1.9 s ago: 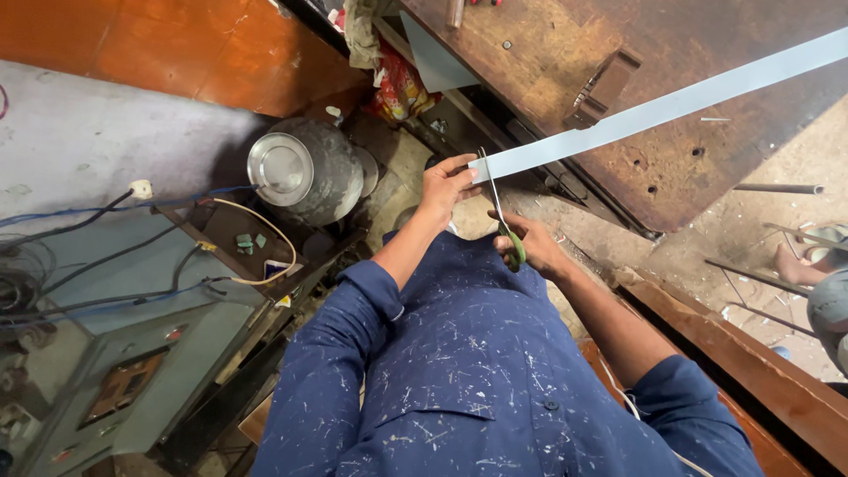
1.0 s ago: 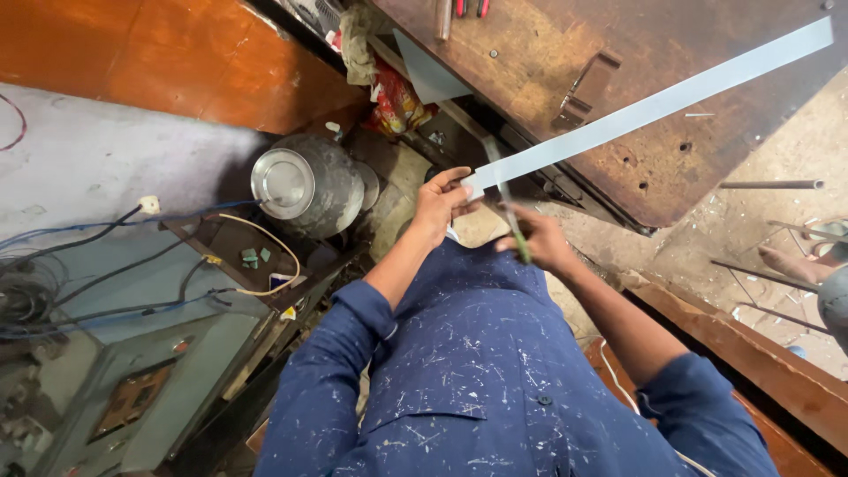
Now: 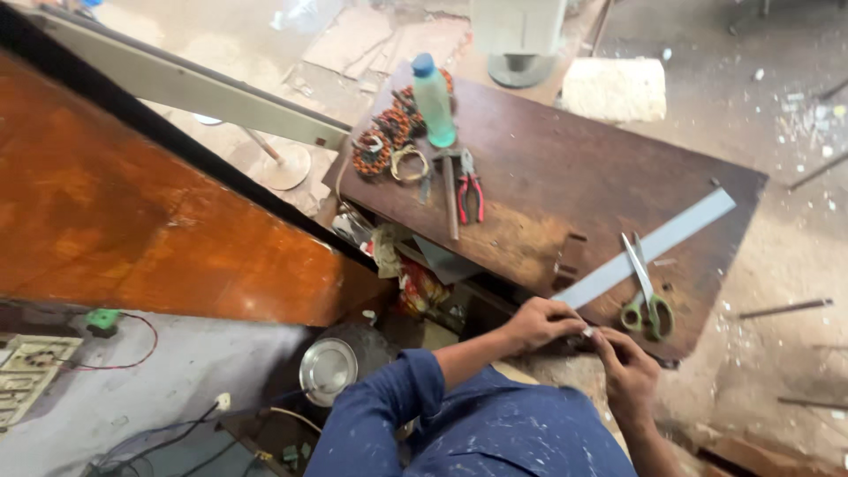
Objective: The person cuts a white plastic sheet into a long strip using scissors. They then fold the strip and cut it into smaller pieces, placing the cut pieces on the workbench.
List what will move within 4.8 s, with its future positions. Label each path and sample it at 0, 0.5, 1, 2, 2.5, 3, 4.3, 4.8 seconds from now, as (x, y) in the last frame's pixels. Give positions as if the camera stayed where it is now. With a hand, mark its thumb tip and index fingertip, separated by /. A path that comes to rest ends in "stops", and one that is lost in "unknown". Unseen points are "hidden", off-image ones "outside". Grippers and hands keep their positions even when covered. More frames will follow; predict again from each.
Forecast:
brown motor stator core: (570, 261) (592, 246) (619, 286) (670, 323) (701, 335) (704, 333) (628, 295) (611, 245)
small white plastic piece: (587, 331) (623, 334) (633, 339) (618, 346) hidden hidden hidden hidden
left hand: (582, 328)/(584, 325) (598, 229)/(582, 241) (551, 233)/(600, 257) (579, 288)/(629, 285) (581, 314)/(614, 329) (577, 315)/(596, 335) (584, 259)/(594, 270) (587, 219)/(594, 239)
right hand: (601, 340)/(601, 335) (634, 347)/(638, 344) (632, 351)/(643, 355) (612, 359)/(632, 347) (622, 352)/(676, 339) (609, 355)/(647, 327) (587, 304)/(604, 302) (609, 308)/(616, 303)

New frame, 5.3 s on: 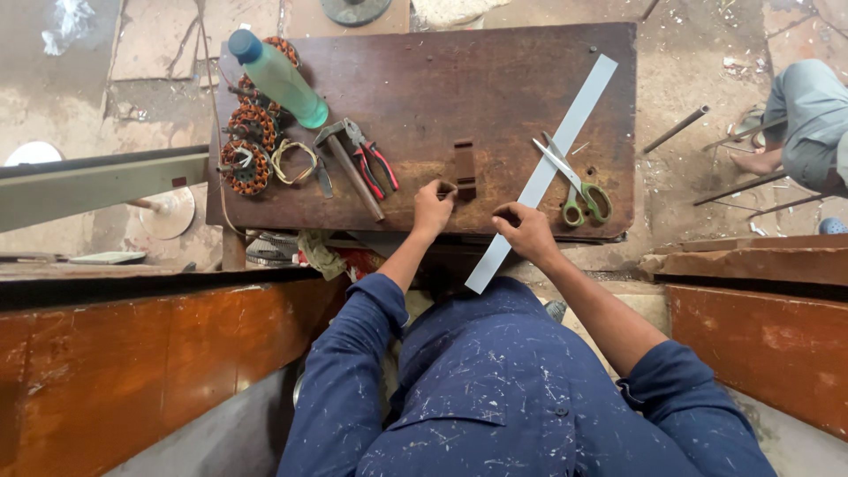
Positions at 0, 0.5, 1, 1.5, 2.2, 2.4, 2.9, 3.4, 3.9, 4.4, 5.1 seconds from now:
green-handled scissors: (574, 183) (574, 183) (574, 183) (574, 183) (560, 159) (563, 162) (566, 176) (552, 218) (537, 260) (547, 254) (544, 246)
long white plastic strip: (545, 174) (545, 174) (545, 174) (512, 135) (516, 145) (530, 144) (550, 144) (554, 136) (548, 147) stops
small white plastic piece: hidden (434, 193) (486, 212) (490, 222) (463, 226) (471, 224) (468, 216) (474, 211) (481, 199) (481, 196) (483, 210)
left hand: (454, 190)/(453, 188) (430, 191)/(426, 191) (448, 222)/(439, 226) (438, 232)/(442, 227) (461, 232)/(462, 225) (460, 230)/(464, 223) (466, 217)/(465, 198) (473, 211)/(472, 190) (479, 202)/(477, 182) (482, 201)/(480, 182) (484, 217)/(481, 197)
right hand: (495, 218)/(497, 212) (520, 225)/(522, 219) (487, 210)/(485, 203) (492, 219)/(489, 209) (554, 195)/(558, 189) (573, 202)/(585, 181) (576, 197)/(580, 177) (532, 225)/(527, 213) (492, 305)/(503, 232) (496, 303)/(507, 223) (491, 289)/(501, 219)

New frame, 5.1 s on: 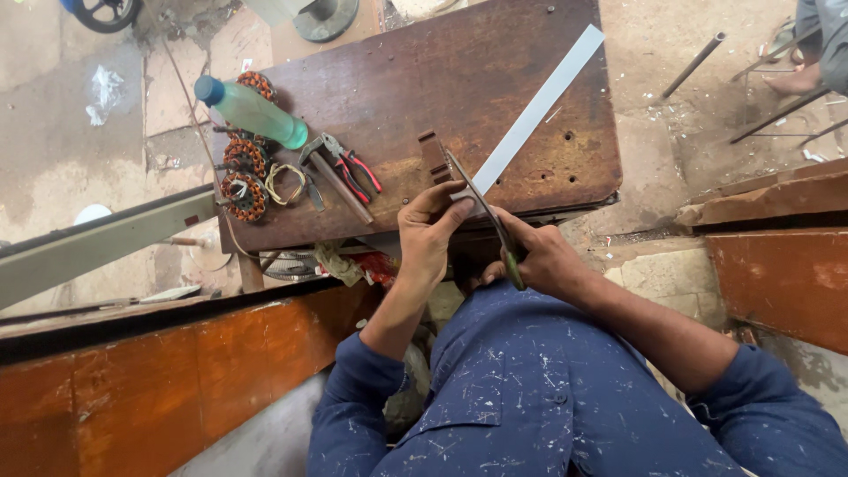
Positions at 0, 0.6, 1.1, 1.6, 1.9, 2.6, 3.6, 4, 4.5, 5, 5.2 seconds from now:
green-handled scissors: (494, 224) (490, 229) (482, 229) (447, 233) (473, 199) (455, 198) (483, 251) (479, 252) (470, 241) (480, 207) (489, 176)
long white plastic strip: (529, 121) (529, 121) (529, 121) (529, 121) (521, 132) (533, 118) (531, 138) (531, 137) (520, 136) (523, 121) (523, 121)
small white plastic piece: (465, 197) (461, 200) (464, 214) (466, 218) (467, 220) (453, 225) (454, 231) (452, 231) (450, 231) (463, 230) (469, 208)
small white plastic piece: hidden hidden hidden hidden hidden hidden hidden hidden hidden (454, 230) (433, 172)
left hand: (466, 204)/(461, 185) (453, 206)/(451, 192) (457, 216)/(456, 203) (456, 223)/(455, 220) (447, 233)/(439, 232) (449, 231)/(450, 226) (450, 234)/(450, 232) (448, 235)/(448, 232) (445, 235)/(446, 233) (451, 229)/(451, 229) (431, 193)/(431, 192)
right hand: (482, 275)/(484, 204) (483, 290)/(479, 216) (475, 284)/(472, 210) (465, 260)/(462, 214) (478, 226)/(479, 201) (461, 225)/(461, 203) (488, 275)/(482, 257) (485, 278)/(478, 257) (474, 263)/(468, 246) (470, 228)/(470, 197) (475, 210)/(481, 179)

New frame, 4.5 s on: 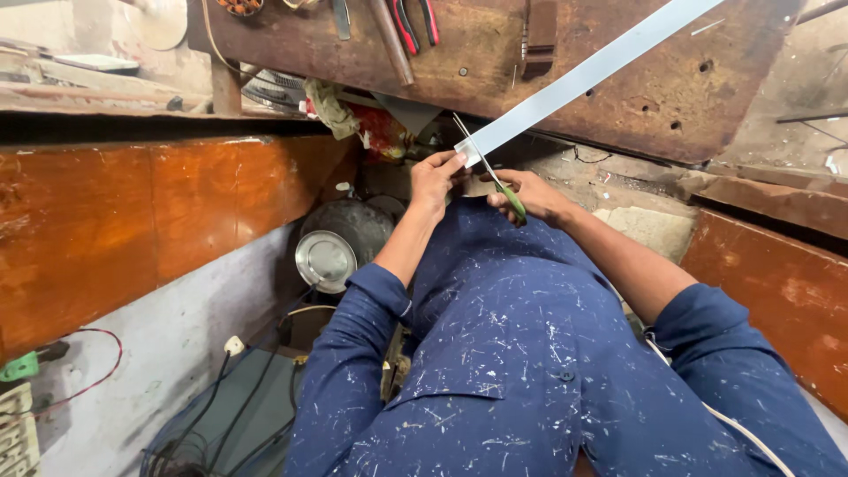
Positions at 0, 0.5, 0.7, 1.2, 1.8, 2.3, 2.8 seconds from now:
green-handled scissors: (493, 175) (521, 140) (546, 105) (511, 102) (543, 193) (504, 179) (502, 182)
long white plastic strip: (599, 65) (615, 47) (615, 47) (616, 37) (610, 56) (604, 64) (594, 64)
small white plastic piece: (468, 154) (488, 159) (505, 136) (484, 137) (472, 140) stops
small white plastic piece: hidden (476, 155) (474, 75) (474, 62) stops
left hand: (462, 157)/(463, 155) (473, 153)/(472, 152) (463, 102)/(463, 100) (467, 142)/(469, 137) (465, 141)/(467, 137) (463, 146)/(464, 142) (462, 147)/(463, 144)
right hand: (488, 201)/(483, 177) (498, 160)/(509, 122) (512, 141)/(530, 105) (494, 138)/(505, 101) (530, 225)/(531, 190) (499, 209)/(494, 180) (498, 213)/(493, 184)

